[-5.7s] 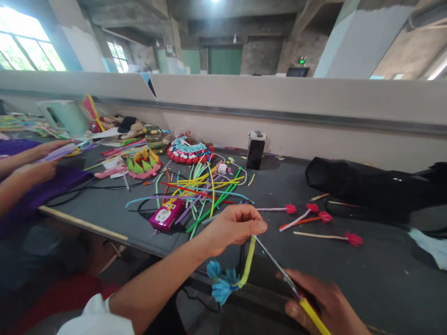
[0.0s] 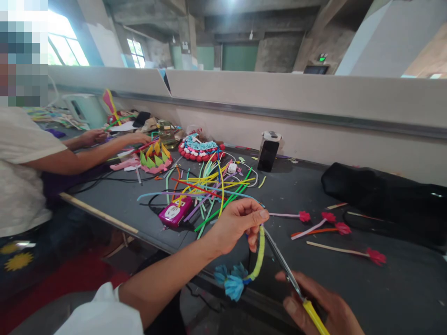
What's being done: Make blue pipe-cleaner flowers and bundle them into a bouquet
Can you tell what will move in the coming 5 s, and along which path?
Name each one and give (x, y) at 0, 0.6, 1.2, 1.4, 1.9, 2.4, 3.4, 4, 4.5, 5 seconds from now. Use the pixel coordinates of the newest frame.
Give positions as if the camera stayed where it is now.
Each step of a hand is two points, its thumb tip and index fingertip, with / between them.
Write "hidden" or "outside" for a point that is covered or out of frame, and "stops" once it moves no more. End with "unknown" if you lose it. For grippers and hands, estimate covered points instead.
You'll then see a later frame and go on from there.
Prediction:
blue pipe-cleaner flower bouquet with yellow-green stem: (245, 274) (245, 276) (245, 275) (246, 259) (233, 255) (235, 258) (235, 273) (269, 286) outside outside
scissors with yellow and red handles: (299, 292) (299, 292) (298, 291) (305, 282) (306, 274) (302, 275) (302, 285) (312, 263) (322, 273) (322, 273)
left hand: (270, 215)/(262, 219) (271, 215)/(262, 220) (272, 214)/(263, 220) (277, 224)/(276, 224) (265, 210)/(265, 219) (270, 220)/(274, 226) (289, 256)/(282, 267) (284, 235)/(286, 240) outside/(264, 317) outside
right hand: (286, 298)/(278, 282) (286, 298)/(280, 278) (286, 292)/(285, 278) (291, 286)/(289, 274) (291, 276)/(290, 262) (290, 276)/(290, 254) (287, 282)/(287, 264) (311, 269)/(309, 246) outside outside

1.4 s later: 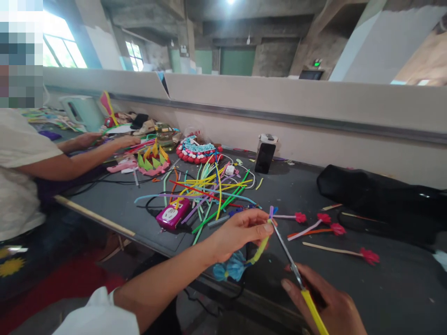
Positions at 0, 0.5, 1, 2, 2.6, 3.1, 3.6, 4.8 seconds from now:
blue pipe-cleaner flower bouquet with yellow-green stem: (243, 260) (231, 256) (232, 259) (232, 274) (265, 286) outside outside outside
scissors with yellow and red handles: (301, 282) (302, 274) (298, 276) (299, 285) (309, 264) (318, 274) stops
left hand: (273, 224)/(273, 225) (261, 211)/(261, 220) (266, 221)/(270, 227) (285, 257)/(279, 268) (280, 235)/(281, 240) outside/(259, 315) outside outside
right hand: (287, 287)/(286, 275) (288, 277)/(287, 263) (287, 277)/(287, 254) (284, 282)/(284, 265) (308, 270)/(305, 247) outside outside outside

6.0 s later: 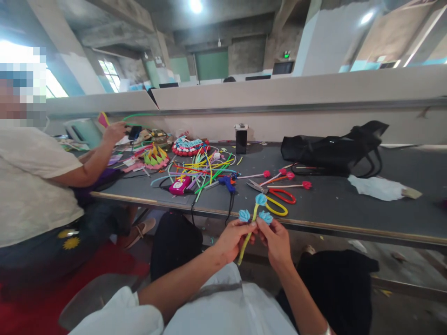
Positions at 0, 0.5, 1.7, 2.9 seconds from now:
blue pipe-cleaner flower bouquet with yellow-green stem: (254, 221) (251, 215) (248, 222) (245, 222)
left hand: (257, 225)/(257, 226) (254, 219)/(255, 219) (250, 207)/(246, 210) (245, 214)/(245, 212)
right hand: (259, 220)/(260, 226) (252, 226)/(252, 219) (252, 235)/(254, 242) (255, 240)/(257, 243)

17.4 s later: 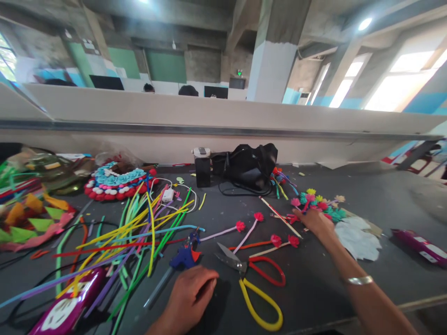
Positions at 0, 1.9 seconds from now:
right hand: (297, 210)/(305, 219) (314, 213)/(313, 217)

